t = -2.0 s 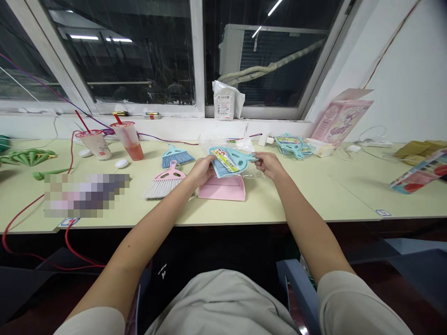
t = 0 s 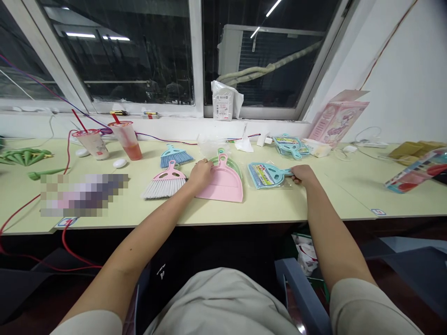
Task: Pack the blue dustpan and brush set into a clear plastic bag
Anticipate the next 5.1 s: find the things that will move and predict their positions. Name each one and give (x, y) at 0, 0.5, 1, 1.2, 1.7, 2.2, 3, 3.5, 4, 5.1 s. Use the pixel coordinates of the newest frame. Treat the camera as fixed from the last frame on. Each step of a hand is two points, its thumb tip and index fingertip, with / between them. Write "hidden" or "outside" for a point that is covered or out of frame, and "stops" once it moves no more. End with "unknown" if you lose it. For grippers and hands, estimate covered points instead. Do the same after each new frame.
pink dustpan: (221, 183) (222, 174) (224, 169) stops
left hand: (211, 168)/(213, 172) (209, 161)/(211, 163) (210, 157)/(211, 157) (213, 161)/(214, 161) (211, 161)/(213, 160) (213, 160)/(212, 159) (212, 201)/(215, 204) (183, 249)/(182, 256) (167, 242)/(173, 233) (213, 160)/(211, 167)

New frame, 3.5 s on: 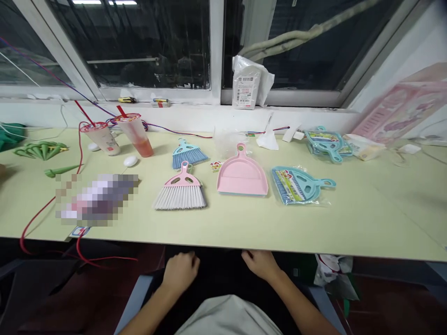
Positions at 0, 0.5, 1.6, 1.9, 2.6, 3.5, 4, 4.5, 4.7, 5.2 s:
left hand: (195, 259)/(195, 265) (179, 247)/(185, 236) (232, 167)/(229, 175) (231, 169)/(229, 174) (197, 154)/(197, 155) (155, 159)/(148, 158) (223, 162)/(223, 162) (212, 166)/(210, 166) (211, 166)/(209, 166) (182, 173)/(185, 173)

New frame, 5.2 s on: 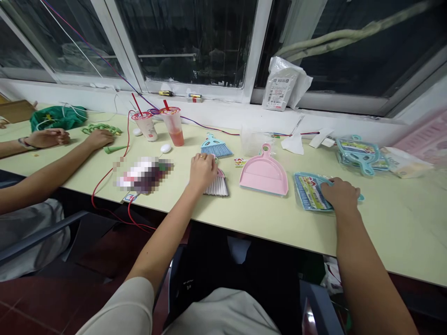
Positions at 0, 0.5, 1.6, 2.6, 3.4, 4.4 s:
dark smartphone: (154, 174) (149, 180) hidden (115, 208) hidden (159, 172)
left hand: (212, 162)/(213, 162) (155, 191)/(135, 182) unknown

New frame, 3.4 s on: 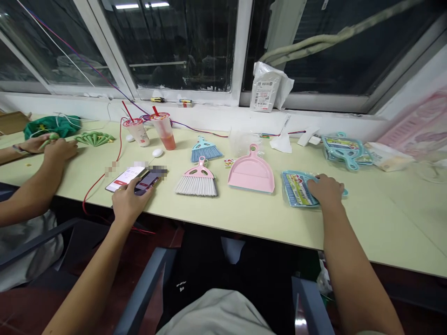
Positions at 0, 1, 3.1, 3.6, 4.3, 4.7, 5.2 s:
blue dustpan and brush set: (301, 189) (301, 189) (316, 173) (256, 161) (252, 160) (255, 156) (253, 154)
clear plastic bag: (302, 192) (302, 192) (317, 177) (256, 167) (252, 164) (255, 162) (255, 159)
right hand: (311, 180)/(316, 179) (309, 166)/(303, 165) (326, 169)/(329, 174) (269, 164)/(277, 170) (264, 166)/(279, 158) (264, 163)/(280, 158) (265, 161)/(282, 156)

